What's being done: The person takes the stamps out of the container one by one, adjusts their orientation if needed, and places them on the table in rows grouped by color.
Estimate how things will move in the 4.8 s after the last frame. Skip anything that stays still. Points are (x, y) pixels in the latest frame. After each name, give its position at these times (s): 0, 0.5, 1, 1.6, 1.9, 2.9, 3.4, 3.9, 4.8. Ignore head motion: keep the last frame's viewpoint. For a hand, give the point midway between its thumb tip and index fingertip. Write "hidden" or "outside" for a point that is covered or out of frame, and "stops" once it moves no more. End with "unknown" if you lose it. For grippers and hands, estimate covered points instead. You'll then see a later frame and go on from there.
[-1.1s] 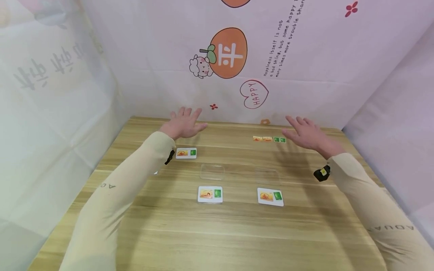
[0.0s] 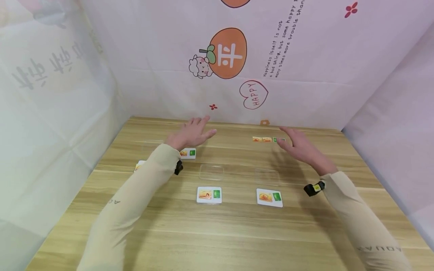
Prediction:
left hand: (217, 124) (224, 129) (233, 138) (240, 148) (249, 158) (261, 186) (262, 196) stops
right hand: (283, 134) (278, 141) (274, 154) (274, 170) (275, 177) (272, 193) (272, 196) stops

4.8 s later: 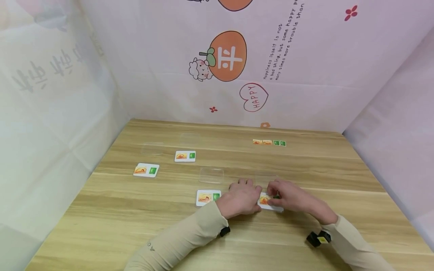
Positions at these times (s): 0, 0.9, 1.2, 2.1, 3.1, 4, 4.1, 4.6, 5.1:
orange stamp: (265, 201) (266, 202) (266, 202) (268, 190) (265, 179) (261, 169) (261, 168) (257, 163) (254, 160)
right hand: (274, 199) (274, 200) (274, 199) (276, 189) (273, 176) (269, 167) (269, 166) (265, 160) (262, 157)

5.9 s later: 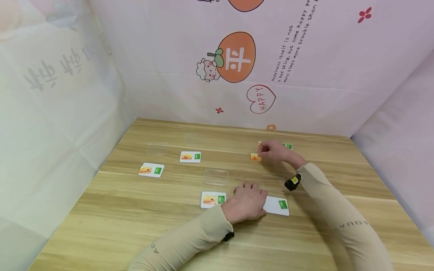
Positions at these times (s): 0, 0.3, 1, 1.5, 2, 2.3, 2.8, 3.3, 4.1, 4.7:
orange stamp: (256, 157) (255, 155) (256, 149) (255, 144) (255, 143) stops
right hand: (264, 155) (262, 152) (263, 147) (263, 143) stops

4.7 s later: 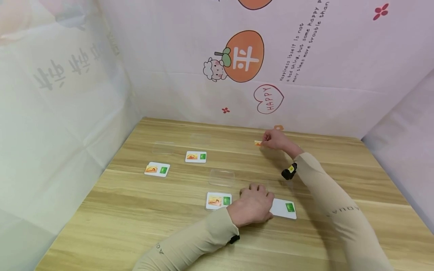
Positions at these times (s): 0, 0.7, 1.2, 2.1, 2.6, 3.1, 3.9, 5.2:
right hand: (267, 143) (270, 149) (272, 153) (278, 163) (283, 170) (285, 179) (289, 194) (294, 205)

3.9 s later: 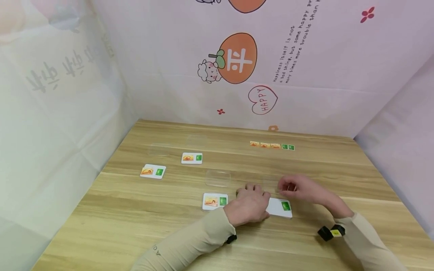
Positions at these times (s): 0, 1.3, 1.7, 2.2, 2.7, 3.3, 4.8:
green stamp: (286, 206) (286, 206) (286, 206) (286, 207) (287, 205) (288, 198) (298, 174)
right hand: (284, 193) (289, 204) (290, 203) (291, 203) (292, 201) (295, 195) (304, 172)

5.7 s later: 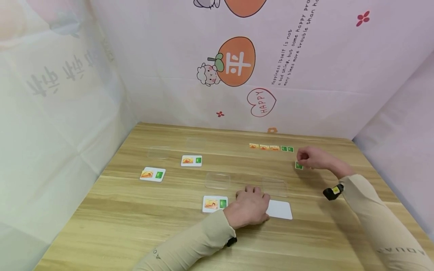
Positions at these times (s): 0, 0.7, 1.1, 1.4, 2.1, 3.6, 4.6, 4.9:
green stamp: (299, 166) (298, 161) (300, 158) (299, 156) (299, 153) (297, 150) hidden hidden
left hand: (271, 209) (270, 209) (270, 209) (270, 209) (270, 209) (270, 209) (265, 207) (260, 202)
right hand: (303, 163) (303, 158) (304, 155) (303, 153) (302, 151) (301, 148) (296, 147) (295, 147)

